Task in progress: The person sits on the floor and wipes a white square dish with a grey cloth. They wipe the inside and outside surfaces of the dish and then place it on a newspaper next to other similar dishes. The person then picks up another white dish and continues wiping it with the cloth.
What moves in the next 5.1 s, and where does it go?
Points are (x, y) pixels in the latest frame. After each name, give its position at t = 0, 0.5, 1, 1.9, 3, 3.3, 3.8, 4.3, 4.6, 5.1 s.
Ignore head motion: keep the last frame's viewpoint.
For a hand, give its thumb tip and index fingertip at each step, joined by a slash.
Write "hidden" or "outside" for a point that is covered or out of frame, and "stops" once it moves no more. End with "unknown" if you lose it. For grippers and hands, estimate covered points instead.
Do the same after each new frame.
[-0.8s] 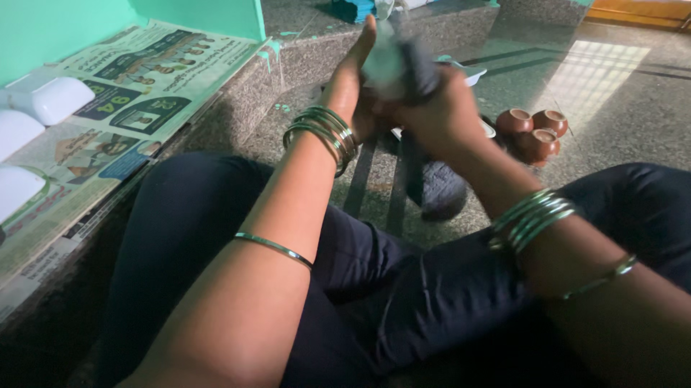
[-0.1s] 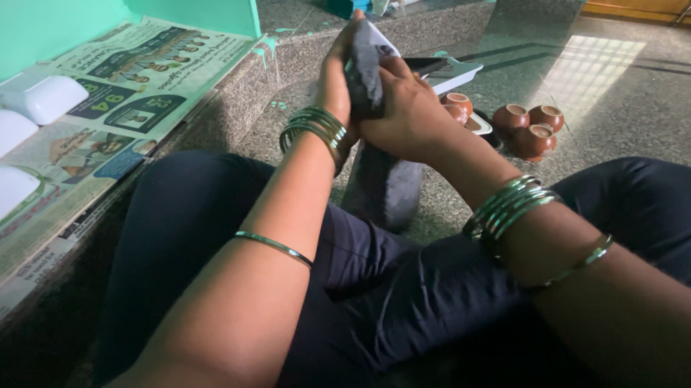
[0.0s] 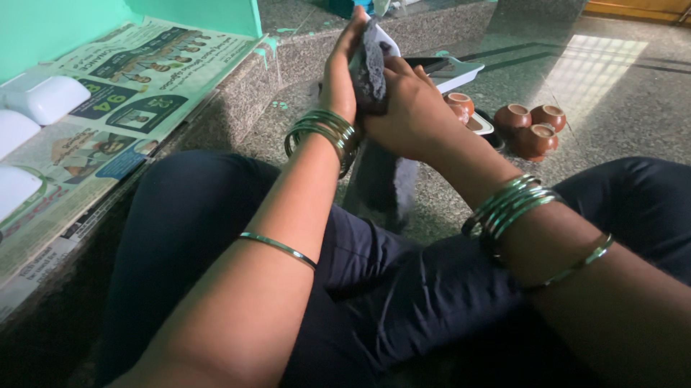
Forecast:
white square dish: (380, 54) (352, 47) (353, 51) (388, 52) (364, 46) (363, 46) (379, 56) (367, 48) (370, 47) (372, 36)
grey cloth: (380, 149) (371, 131) (384, 115) (408, 118) (382, 138) (379, 130) (421, 161) (408, 141) (395, 126) (394, 120)
left hand: (353, 22)/(370, 12) (314, 15)/(353, 17) (329, 16)/(373, 25) (391, 19)/(391, 3) outside/(365, 5) outside/(375, 14) (360, 16)/(383, 24) (343, 8)/outside (355, 18)/outside (358, 20)/outside
right hand: (368, 123)/(372, 79) (369, 108)/(365, 79) (378, 66)/(366, 67) (423, 35)/(415, 26) (378, 106)/(368, 79) (367, 92)/(359, 47) (386, 109)/(377, 72) (396, 87)/(386, 80) (413, 21)/(396, 37) (451, 94)/(437, 67)

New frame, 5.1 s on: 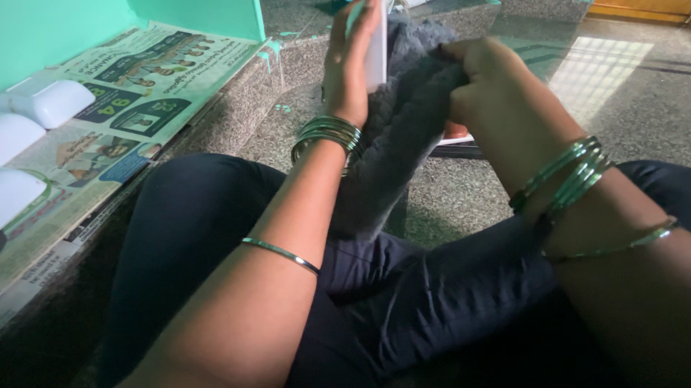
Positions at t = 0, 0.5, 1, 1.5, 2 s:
white square dish: (376, 41) (379, 49) (393, 52) (363, 61) (361, 66)
grey cloth: (397, 124) (402, 129) (400, 135) (386, 137) (383, 137)
left hand: (361, 25)/outside (377, 24)/(372, 4) (412, 43)/(403, 22) (348, 25)/(389, 28) (335, 26)/(354, 36)
right hand: (454, 99)/(440, 71) (414, 48)/(408, 41) (438, 7)/(425, 17) (381, 90)/(370, 63) (399, 133)/(374, 91)

